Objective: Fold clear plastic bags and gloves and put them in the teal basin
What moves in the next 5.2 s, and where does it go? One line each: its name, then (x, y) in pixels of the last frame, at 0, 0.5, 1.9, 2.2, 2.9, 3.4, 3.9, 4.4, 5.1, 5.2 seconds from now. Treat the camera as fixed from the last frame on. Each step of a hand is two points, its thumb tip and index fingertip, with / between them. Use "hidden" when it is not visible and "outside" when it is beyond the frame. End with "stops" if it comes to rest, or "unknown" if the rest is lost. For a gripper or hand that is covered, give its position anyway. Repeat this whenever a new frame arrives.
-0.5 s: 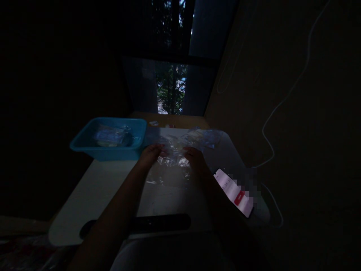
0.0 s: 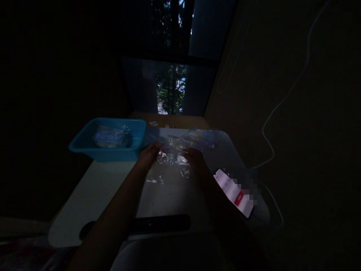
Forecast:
clear plastic glove: (170, 160) (171, 162) (171, 163) (171, 163) (171, 162) (171, 163) (171, 166) (171, 172) stops
left hand: (161, 146)/(162, 144) (163, 150)/(165, 147) (162, 153)/(157, 156) (161, 151)/(158, 155) (163, 155)/(159, 156) (164, 155)/(159, 156) (152, 146)/(161, 143) (169, 157)/(169, 157) (158, 148)/(156, 153) (157, 147)/(156, 152)
right hand: (183, 154)/(182, 153) (186, 152)/(183, 151) (189, 150)/(185, 148) (188, 152)/(185, 148) (188, 149)/(188, 148) (189, 149)/(186, 148) (187, 150)/(186, 148) (183, 155)/(180, 152) (187, 153)/(184, 150) (186, 154)/(183, 151)

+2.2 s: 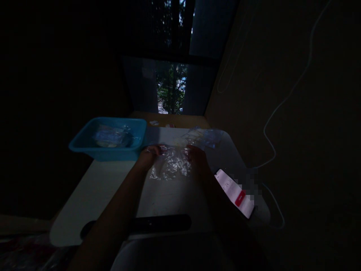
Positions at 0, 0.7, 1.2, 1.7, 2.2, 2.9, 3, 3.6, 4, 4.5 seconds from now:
clear plastic glove: (171, 163) (172, 162) (171, 163) (171, 166) (171, 172) (171, 168) (171, 170) (166, 176) (168, 162) (171, 156)
left hand: (161, 151)/(158, 155) (164, 155)/(159, 156) (164, 155)/(159, 156) (152, 145)/(161, 143) (169, 157)/(170, 156) (159, 148)/(156, 152) (157, 146)/(157, 151) (170, 164)/(169, 167) (166, 149)/(165, 152) (166, 148)/(167, 147)
right hand: (188, 152)/(186, 147) (189, 148)/(188, 147) (189, 148)/(186, 148) (188, 150)/(186, 147) (184, 155)/(181, 152) (188, 152)/(184, 150) (187, 153)/(184, 151) (176, 155)/(173, 151) (184, 144)/(180, 146) (180, 152)/(181, 157)

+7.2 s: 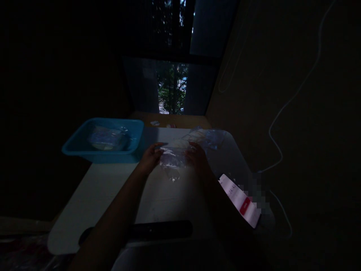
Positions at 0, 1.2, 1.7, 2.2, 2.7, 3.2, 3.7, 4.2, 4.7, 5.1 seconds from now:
clear plastic glove: (173, 159) (172, 169) (171, 163) (171, 159) (172, 158) (174, 158) (177, 152) (177, 153) (178, 151) (179, 150)
left hand: (165, 152)/(164, 144) (170, 156)/(169, 158) (166, 151)/(165, 153) (162, 147)/(161, 150) (160, 146)/(160, 148) (166, 151)/(165, 154) (169, 153)/(166, 158) (170, 154)/(164, 158) (171, 159)/(166, 160) (173, 162)/(167, 160)
right hand: (186, 152)/(189, 143) (176, 158)/(174, 159) (181, 154)/(178, 156) (185, 151)/(182, 153) (188, 148)/(187, 147) (188, 148)/(190, 155) (186, 149)/(188, 157) (185, 149)/(185, 156) (187, 147)/(186, 154) (188, 147)/(186, 152)

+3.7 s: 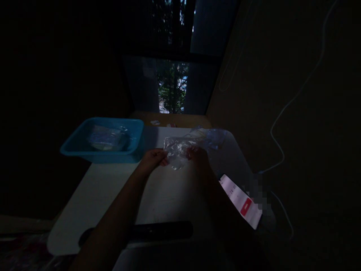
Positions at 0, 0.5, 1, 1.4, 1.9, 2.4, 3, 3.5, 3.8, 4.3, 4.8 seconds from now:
left hand: (169, 153)/(166, 157) (170, 154)/(165, 158) (171, 159)/(166, 160) (173, 162)/(167, 160) (173, 163)/(169, 159) (166, 150)/(165, 156) (165, 148)/(165, 151) (167, 151)/(168, 152) (168, 155)/(166, 158) (170, 162)/(167, 160) (173, 164)/(174, 157)
right hand: (187, 148)/(188, 157) (185, 149)/(185, 156) (188, 147)/(186, 154) (188, 146)/(186, 152) (188, 146)/(185, 153) (183, 150)/(182, 154) (180, 161)/(174, 158) (176, 160)/(174, 162) (177, 155)/(177, 158) (183, 151)/(182, 155) (184, 149)/(185, 151)

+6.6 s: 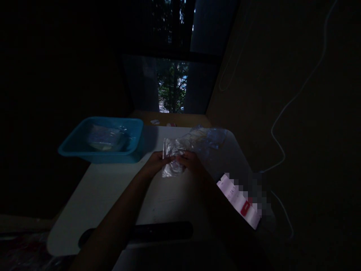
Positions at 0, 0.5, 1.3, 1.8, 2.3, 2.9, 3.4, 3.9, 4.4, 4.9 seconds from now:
clear plastic glove: (173, 157) (173, 158) (175, 160) (176, 159) (176, 158) (175, 165) (173, 159) (173, 157) (176, 162) (177, 164)
left hand: (176, 160)/(175, 159) (175, 158)/(172, 160) (167, 156)/(169, 154) (167, 157)/(167, 158) (169, 152)/(171, 151) (174, 156)/(173, 159) (168, 151)/(167, 153) (167, 150)/(167, 153) (173, 156)/(172, 159) (174, 158)/(173, 161)
right hand: (176, 158)/(179, 161) (176, 158)/(178, 159) (182, 155)/(180, 158) (183, 152)/(178, 151) (181, 155)/(181, 146) (177, 156)/(176, 159) (181, 152)/(181, 159) (184, 149)/(183, 157) (179, 155)/(179, 157) (178, 154)/(180, 159)

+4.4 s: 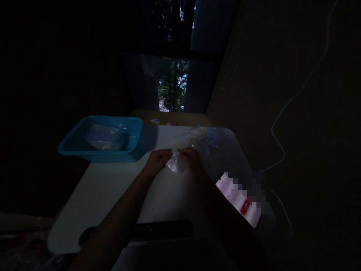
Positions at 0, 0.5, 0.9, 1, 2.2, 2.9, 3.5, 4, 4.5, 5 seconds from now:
clear plastic glove: (176, 161) (177, 164) (179, 162) (179, 162) (173, 158) (163, 149) (98, 131) (103, 135) (107, 137) (107, 136)
left hand: (173, 155)/(172, 158) (174, 157)/(173, 160) (173, 154)/(171, 157) (173, 153)/(170, 156) (168, 150)/(167, 153) (149, 148)/(150, 152) (79, 129)/(84, 134) (87, 136)/(98, 130) (94, 138)/(100, 137) (87, 131)/(96, 127)
right hand: (179, 154)/(179, 156) (178, 153)/(180, 158) (182, 150)/(183, 156) (182, 150)/(183, 156) (177, 155)/(181, 160) (174, 148)/(175, 150) (118, 126)/(115, 128) (117, 126)/(112, 129) (119, 128)/(116, 131) (131, 116)/(130, 118)

